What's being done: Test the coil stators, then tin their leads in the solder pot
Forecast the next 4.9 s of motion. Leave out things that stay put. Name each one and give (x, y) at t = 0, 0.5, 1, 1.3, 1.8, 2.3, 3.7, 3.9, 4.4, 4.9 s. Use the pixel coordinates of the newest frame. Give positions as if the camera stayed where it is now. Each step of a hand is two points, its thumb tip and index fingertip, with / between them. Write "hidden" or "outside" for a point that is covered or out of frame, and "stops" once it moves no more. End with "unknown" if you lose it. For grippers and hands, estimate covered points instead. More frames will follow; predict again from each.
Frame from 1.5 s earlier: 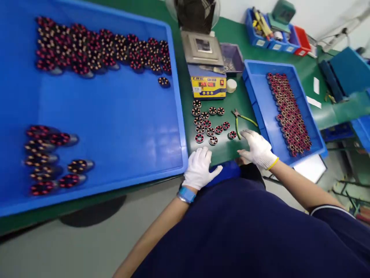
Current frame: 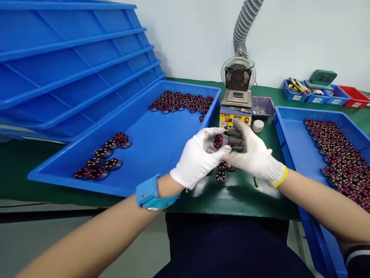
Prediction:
round coil stator with red windings: (218, 141) (216, 138) (226, 142) (227, 140) (227, 140) (226, 137) (244, 112) (244, 83) (240, 85) (239, 87)
left hand: (231, 148)/(224, 131) (217, 141)/(220, 131) (218, 145)/(223, 140) (207, 126)/(207, 132) (207, 120)/(204, 133) (220, 135)/(212, 142) (228, 148)/(221, 156) (231, 155)/(227, 163) (232, 167)/(231, 171) (232, 170)/(230, 175)
right hand: (221, 156)/(230, 122) (224, 145)/(234, 123) (225, 142)/(225, 131) (226, 140)/(228, 129) (224, 140)/(226, 130) (225, 137)/(228, 129) (242, 114)/(242, 104) (244, 89)/(243, 79) (241, 91)/(239, 82) (239, 94)/(238, 84)

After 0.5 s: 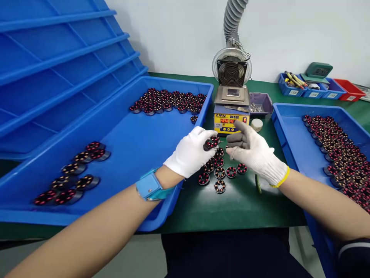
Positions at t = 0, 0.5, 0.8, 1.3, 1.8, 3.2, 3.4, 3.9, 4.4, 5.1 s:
round coil stator with red windings: (212, 142) (224, 146) (225, 144) (225, 145) (224, 141) (242, 111) (241, 77) (236, 79) (234, 81) (210, 118)
left hand: (213, 146)/(216, 134) (215, 151)/(221, 144) (201, 132)/(202, 138) (201, 125)/(198, 141) (218, 143)/(209, 151) (228, 156)/(220, 165) (232, 164)/(227, 171) (233, 178)/(232, 180) (233, 181)/(231, 185) (215, 135)/(213, 130)
right hand: (223, 152)/(231, 124) (224, 147)/(222, 135) (225, 145)/(225, 132) (223, 146)/(224, 133) (223, 142)/(225, 132) (241, 114)/(240, 102) (242, 85)/(239, 73) (237, 87)/(234, 76) (235, 90)/(232, 79) (206, 118)/(208, 99)

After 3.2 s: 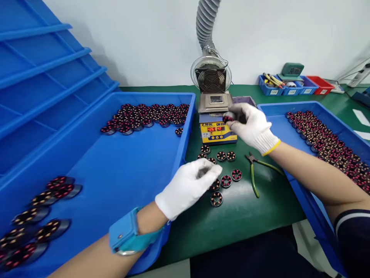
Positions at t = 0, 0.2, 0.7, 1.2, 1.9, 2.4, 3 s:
round coil stator with red windings: (229, 117) (222, 84) (217, 86) (215, 89) (194, 129) (205, 140) (222, 93)
left hand: (221, 166)/(214, 177) (226, 174)/(222, 182) (230, 188)/(229, 190) (230, 191)/(228, 195) (204, 147)/(202, 142) (203, 147)/(201, 147) (211, 148)/(210, 150)
right hand: (228, 121)/(225, 109) (224, 92)/(220, 81) (220, 94)/(216, 83) (219, 97)/(214, 86) (192, 130)/(192, 110) (200, 136)/(204, 135) (221, 92)/(223, 94)

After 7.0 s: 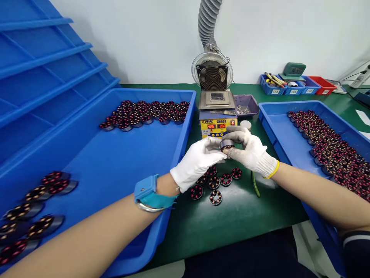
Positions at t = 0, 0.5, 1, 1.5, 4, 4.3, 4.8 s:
round coil stator with copper windings: (227, 144) (221, 145) (218, 149) (228, 149) (235, 112) (226, 100) (214, 84)
left hand: (230, 154)/(226, 144) (228, 155)/(216, 146) (221, 154)/(221, 139) (223, 161)/(218, 160) (246, 173)/(229, 185) (238, 168)/(227, 178) (238, 170)/(230, 179)
right hand: (224, 151)/(224, 141) (226, 157)/(221, 133) (230, 143)/(231, 126) (229, 148)/(226, 132) (226, 106)/(225, 96) unknown

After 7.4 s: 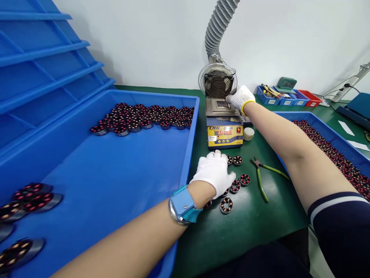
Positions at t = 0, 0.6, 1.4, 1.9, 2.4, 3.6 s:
round coil stator with copper windings: (229, 100) (290, 122) hidden hidden hidden hidden
round coil stator with copper windings: (237, 161) (237, 161) (237, 161) (235, 148) (224, 147) (229, 152)
left hand: (234, 173)/(224, 159) (234, 168)/(220, 163) (229, 161)/(228, 147) (241, 161)/(242, 148) (235, 152)/(226, 135) (232, 158)/(232, 142)
right hand: (228, 98)/(231, 97) (289, 124)/(286, 124) (252, 163)/(241, 150) (238, 154)/(231, 132) (236, 162)/(226, 132) (236, 151)/(233, 141)

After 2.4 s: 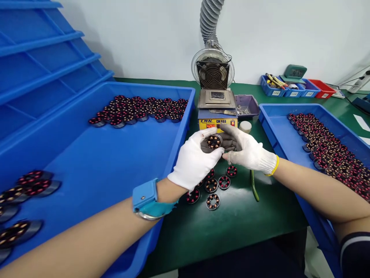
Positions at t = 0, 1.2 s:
round coil stator with copper windings: (214, 142) (220, 148)
left hand: (223, 148)/(216, 130) (221, 154)/(222, 138)
right hand: (223, 160)/(216, 127) (225, 147)/(224, 136)

